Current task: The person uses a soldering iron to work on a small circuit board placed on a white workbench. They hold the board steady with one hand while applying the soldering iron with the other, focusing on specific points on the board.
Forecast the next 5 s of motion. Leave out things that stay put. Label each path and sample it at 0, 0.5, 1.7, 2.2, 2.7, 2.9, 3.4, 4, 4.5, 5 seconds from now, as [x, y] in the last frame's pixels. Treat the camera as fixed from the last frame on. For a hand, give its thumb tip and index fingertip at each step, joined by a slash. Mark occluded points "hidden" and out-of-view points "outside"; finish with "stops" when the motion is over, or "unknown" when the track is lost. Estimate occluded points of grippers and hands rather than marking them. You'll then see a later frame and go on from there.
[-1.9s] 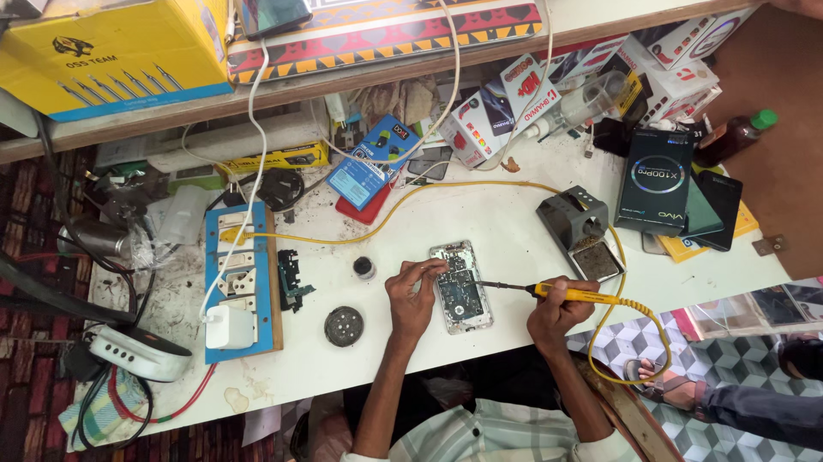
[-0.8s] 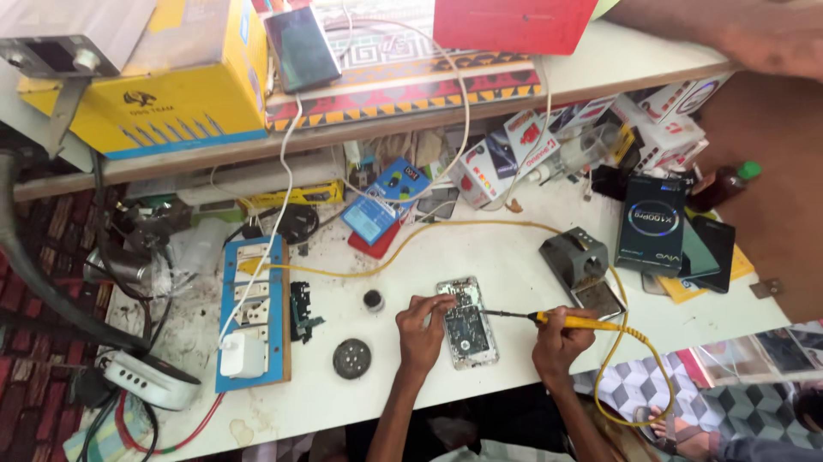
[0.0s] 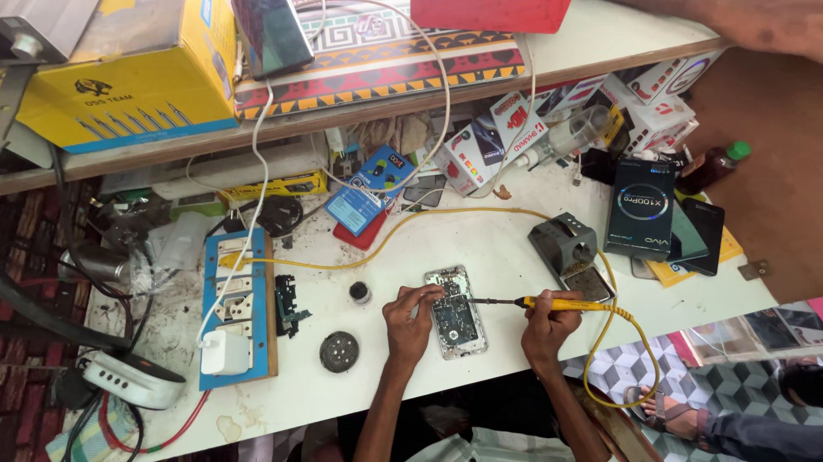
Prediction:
yellow soldering iron: [538, 303] [533, 311] [500, 363] [480, 371] [479, 373] [474, 368] [479, 368] [547, 316] [536, 314] [541, 314]
right hand: [545, 291]/[547, 298] [538, 302]/[544, 306] [490, 345]/[498, 359] [473, 350]/[484, 360] [468, 351]/[480, 361] [466, 346]/[477, 357] [471, 349]/[485, 361] [556, 308]/[559, 313] [540, 302]/[545, 308] [550, 303]/[552, 308]

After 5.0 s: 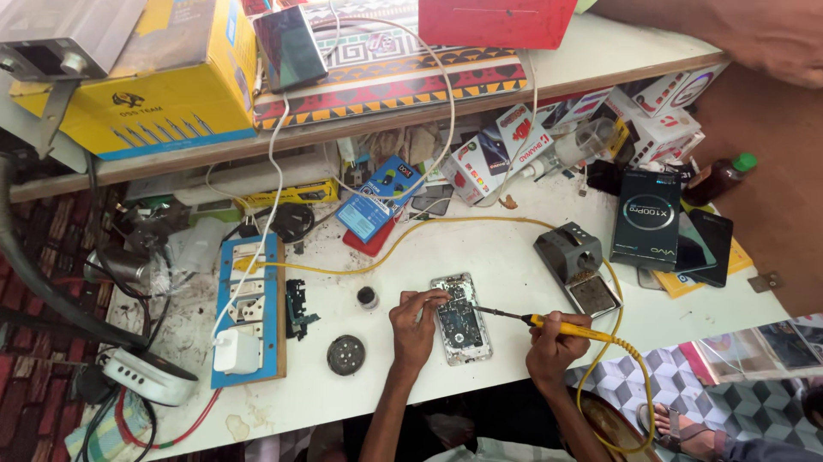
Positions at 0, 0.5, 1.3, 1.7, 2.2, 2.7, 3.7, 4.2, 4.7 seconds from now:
right hand: [554, 313]/[556, 319] [542, 321]/[548, 324] [549, 308]/[551, 314] [552, 303]/[551, 310] [541, 306]/[543, 308] [539, 317]/[544, 321] [552, 317]/[552, 323] [566, 324]/[566, 328] [554, 314]/[554, 321]

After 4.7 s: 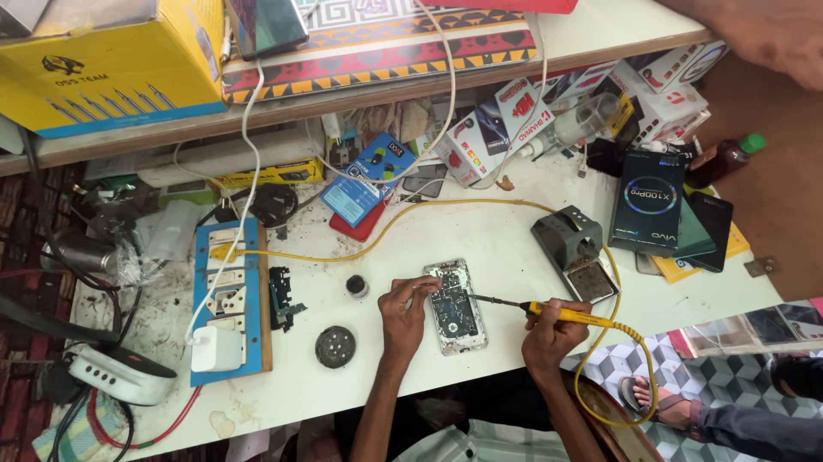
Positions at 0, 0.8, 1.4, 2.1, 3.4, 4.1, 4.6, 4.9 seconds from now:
yellow soldering iron: [545, 309] [543, 309] [540, 308] [535, 311] [553, 304] [541, 305] [528, 311] [526, 315]
right hand: [553, 298]/[553, 305] [552, 298]/[552, 303] [549, 298]/[549, 302] [542, 302]/[547, 305] [566, 291]/[559, 305] [553, 291]/[549, 302] [537, 298]/[539, 305] [532, 303]/[536, 310]

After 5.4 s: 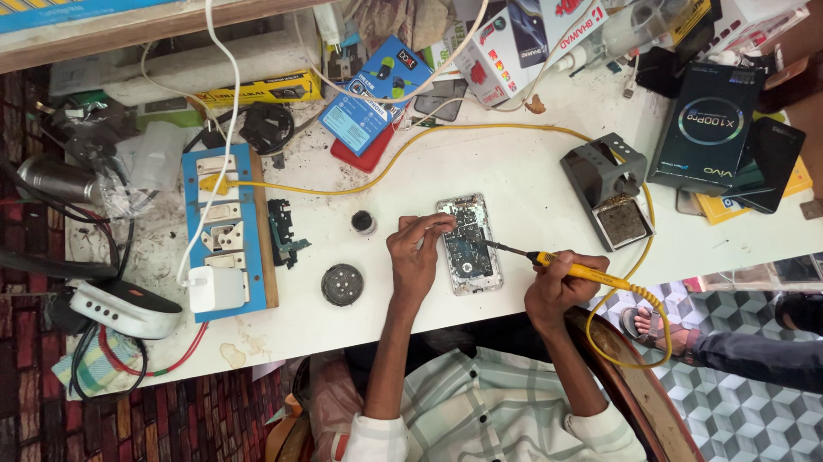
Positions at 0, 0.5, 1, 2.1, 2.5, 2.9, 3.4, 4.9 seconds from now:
right hand: [567, 254]/[569, 258] [563, 251]/[567, 254] [568, 235]/[567, 244] [573, 238]/[574, 245] [567, 243]/[567, 247] [566, 242]/[566, 246] [563, 239]/[560, 242] [577, 243]/[574, 247]

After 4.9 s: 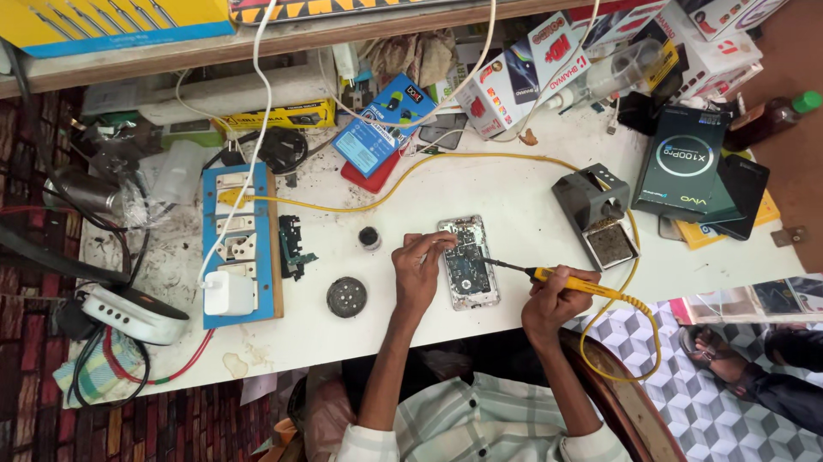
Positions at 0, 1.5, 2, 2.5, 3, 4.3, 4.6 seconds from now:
yellow soldering iron: [552, 277] [551, 268] [559, 266] [558, 264] [556, 263] stops
right hand: [565, 267]/[563, 272] [561, 258]/[558, 264] [569, 257]/[567, 261] [571, 254]/[566, 260] [565, 253]/[561, 257] [568, 252]/[563, 255] [563, 249]/[559, 253]

